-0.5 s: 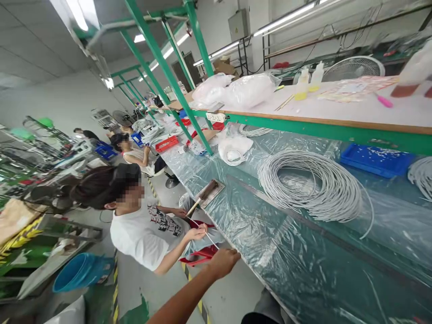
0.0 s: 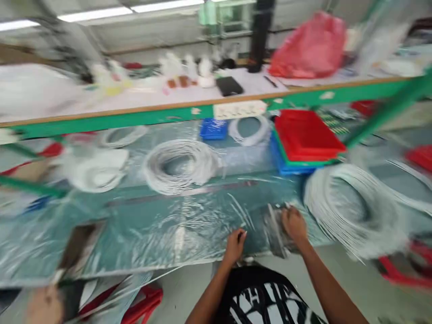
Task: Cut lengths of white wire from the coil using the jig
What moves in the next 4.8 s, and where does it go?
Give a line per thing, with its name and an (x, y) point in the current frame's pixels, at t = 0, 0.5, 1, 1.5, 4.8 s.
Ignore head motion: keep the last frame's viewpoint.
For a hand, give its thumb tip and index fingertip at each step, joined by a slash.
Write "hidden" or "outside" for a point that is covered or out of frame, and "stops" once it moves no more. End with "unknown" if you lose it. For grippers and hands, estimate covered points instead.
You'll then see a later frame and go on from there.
white wire length: (165, 274) (216, 249) hidden hidden hidden
left hand: (245, 235)/(247, 240) (271, 221)/(273, 226) (275, 216)/(273, 221) (274, 216)/(274, 221) (108, 308)/(94, 298)
right hand: (287, 209)/(289, 209) (290, 205)/(291, 205) (290, 201)/(291, 200) (289, 201)/(288, 198) (216, 234)/(216, 229)

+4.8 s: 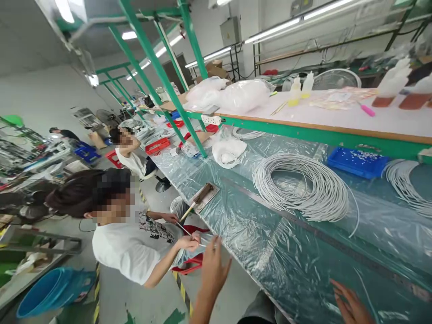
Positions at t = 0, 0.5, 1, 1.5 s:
white wire length: (192, 237) (194, 248) (280, 283) (331, 310)
left hand: (226, 254)/(221, 238) (230, 252)/(235, 256) outside outside

